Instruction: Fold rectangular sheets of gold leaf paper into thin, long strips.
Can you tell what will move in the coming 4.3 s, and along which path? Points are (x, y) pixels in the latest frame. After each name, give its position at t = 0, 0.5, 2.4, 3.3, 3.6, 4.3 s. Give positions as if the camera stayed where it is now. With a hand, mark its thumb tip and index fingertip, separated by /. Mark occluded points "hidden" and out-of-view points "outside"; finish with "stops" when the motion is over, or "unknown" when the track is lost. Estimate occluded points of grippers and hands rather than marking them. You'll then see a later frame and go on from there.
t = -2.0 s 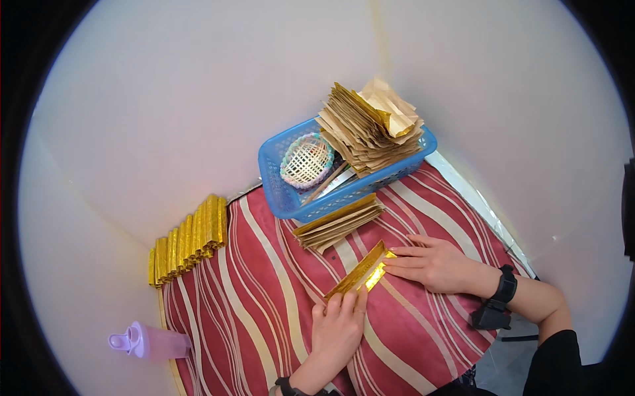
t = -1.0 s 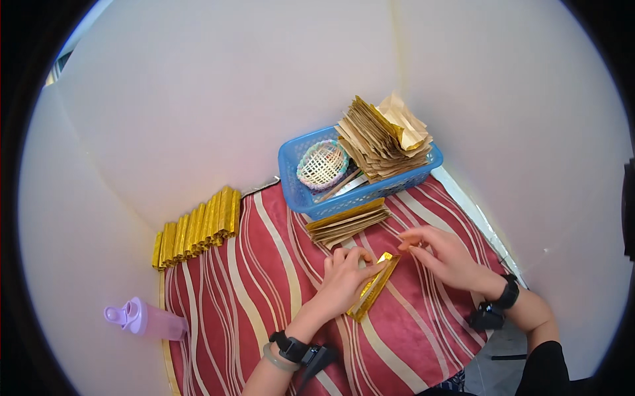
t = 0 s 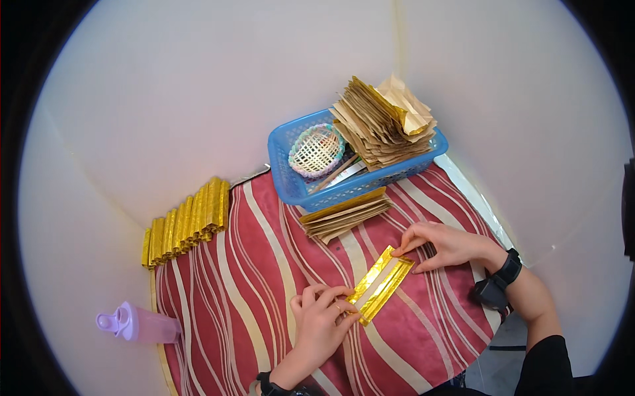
gold leaf paper sheet: (381, 285) (376, 283) (376, 281) (372, 284) (371, 285) (369, 278)
left hand: (357, 319)/(353, 312) (364, 327)/(355, 320) (350, 322)/(370, 298) (350, 325)/(358, 303) (355, 318)/(354, 305) (352, 305)/(346, 302)
right hand: (413, 271)/(403, 249) (408, 267)/(404, 260) (398, 263)/(400, 252) (394, 306)/(377, 257) (394, 298)/(378, 255) (394, 268)/(384, 255)

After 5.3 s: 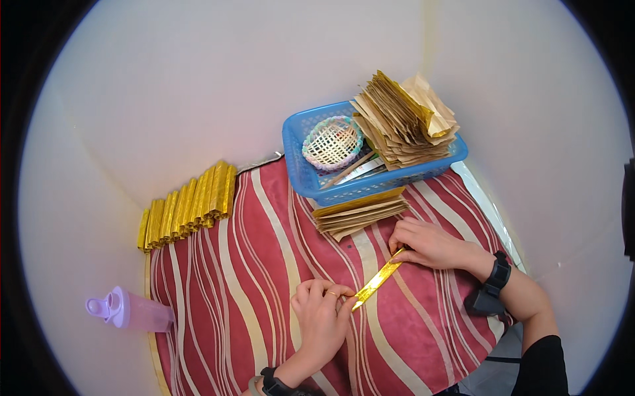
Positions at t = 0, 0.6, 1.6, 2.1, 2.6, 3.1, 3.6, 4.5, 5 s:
gold leaf paper sheet: (378, 280) (375, 276) (380, 266) (375, 271) (376, 272) stops
left hand: (352, 301)/(347, 294) (347, 299)/(348, 289) (360, 291)/(378, 276) (361, 293)/(379, 278) (359, 293)/(378, 276) (347, 319)/(361, 294) (345, 322)/(358, 297) (347, 322)/(360, 297) (350, 312)/(351, 295)
right hand: (394, 263)/(397, 249) (407, 265)/(406, 257) (405, 259)/(395, 256) (404, 263)/(390, 256) (399, 285)/(383, 255) (400, 290)/(384, 250) (383, 324)/(370, 269) (397, 305)/(386, 250) (378, 336)/(362, 275)

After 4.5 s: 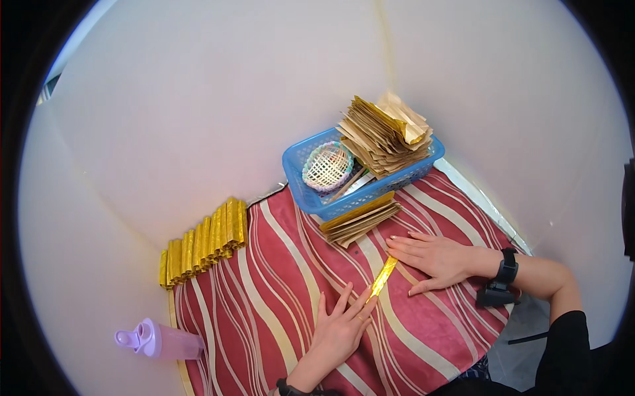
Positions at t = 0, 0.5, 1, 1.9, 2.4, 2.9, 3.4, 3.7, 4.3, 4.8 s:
gold leaf paper sheet: (383, 277) (383, 275) (383, 272) (383, 275) (380, 275) (382, 273) (380, 272) (383, 267) (384, 299) (395, 306)
left hand: (367, 322)/(375, 297) (367, 312)/(365, 295) (370, 307)/(370, 299) (364, 326)/(369, 298) (363, 323)/(366, 297) (357, 324)/(364, 298) (373, 293)/(369, 286) (376, 293)/(370, 282) (382, 292)/(364, 262) (369, 289)/(368, 275)
right hand: (409, 297)/(390, 250) (397, 327)/(372, 276) (397, 329)/(368, 282) (404, 294)/(387, 246) (404, 289)/(386, 243) (404, 286)/(388, 239) (399, 276)/(385, 237) (395, 255)/(390, 237) (386, 274)/(376, 259) (386, 285)/(377, 273)

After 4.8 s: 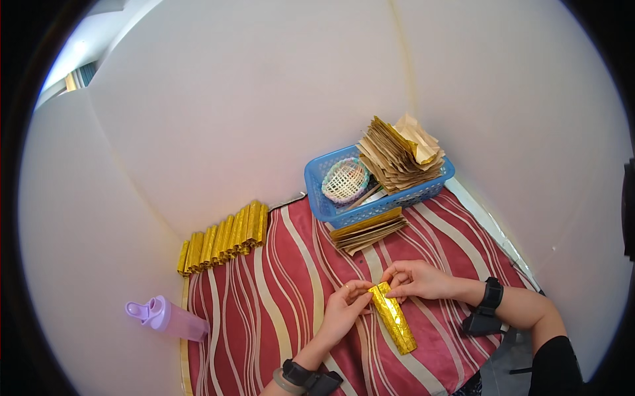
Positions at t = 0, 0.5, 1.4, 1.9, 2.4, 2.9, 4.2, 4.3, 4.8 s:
gold leaf paper sheet: (393, 317) (394, 322) (388, 332) (394, 334) (391, 338) (385, 342) (362, 263) stops
left hand: (370, 297)/(372, 284) (369, 295)/(371, 291) (373, 299)/(375, 298) (376, 304)/(375, 303) (379, 305)/(376, 305) (381, 307)/(376, 305) (326, 279)/(320, 275) stops
right hand: (387, 295)/(380, 283) (386, 299)/(378, 288) (388, 292)/(381, 295) (389, 295)/(383, 298) (388, 299)/(383, 303) (388, 303)/(384, 307) (401, 256)/(399, 261) (401, 256)/(400, 260) (399, 261)/(397, 265)

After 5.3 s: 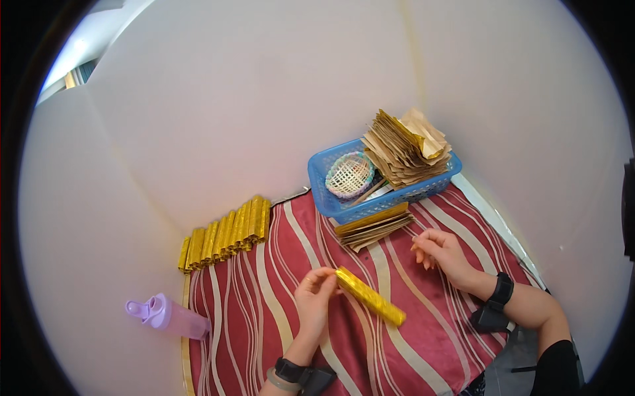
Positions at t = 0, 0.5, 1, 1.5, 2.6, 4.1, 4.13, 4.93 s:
gold leaf paper sheet: (370, 297) (401, 330) (393, 336) (381, 345) (376, 306) (386, 287) (385, 286) (388, 301)
left hand: (328, 273)/(329, 269) (380, 304)/(381, 292) (379, 302)/(380, 299) (383, 300)/(382, 303) (383, 298)/(377, 272) (373, 305)/(378, 285) (372, 305)/(377, 284) (394, 317)/(388, 277)
right hand: (414, 245)/(410, 253) (394, 305)/(390, 297) (398, 303)/(393, 301) (402, 307)/(396, 308) (400, 279)/(396, 281) (405, 290)/(389, 282) (404, 288)/(389, 280) (402, 305)/(396, 296)

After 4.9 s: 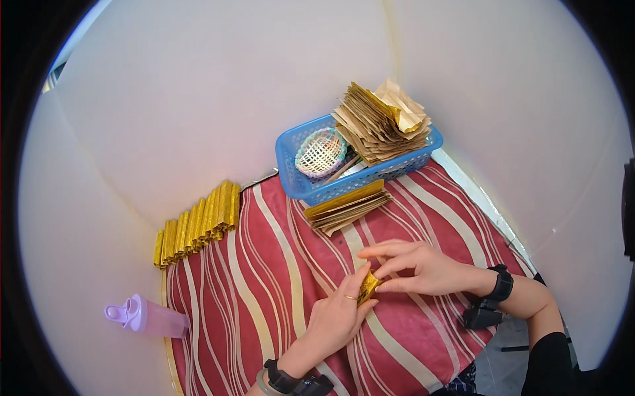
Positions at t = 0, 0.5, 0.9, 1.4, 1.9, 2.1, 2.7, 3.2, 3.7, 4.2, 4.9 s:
gold leaf paper sheet: (366, 289) (370, 288) (375, 293) (373, 288) (376, 288) (376, 286) (375, 281) (360, 262) (354, 246) stops
left hand: (374, 305)/(365, 263) (381, 302)/(369, 260) (381, 306)/(368, 262) (379, 301)/(367, 259) (378, 301)/(372, 262) (378, 300)/(373, 262) (376, 299)/(370, 260) (345, 283)/(341, 253) (318, 272)/(307, 260) (308, 270)/(299, 263) (319, 272)/(289, 239)
right hand: (381, 293)/(375, 283) (380, 301)/(377, 292) (380, 305)/(379, 297) (381, 293)/(380, 281) (383, 292)/(375, 281) (385, 293)/(379, 283) (388, 281)/(384, 275) (394, 250)/(385, 235) (398, 233)/(395, 223) (395, 238)/(392, 230) (399, 239)/(397, 240)

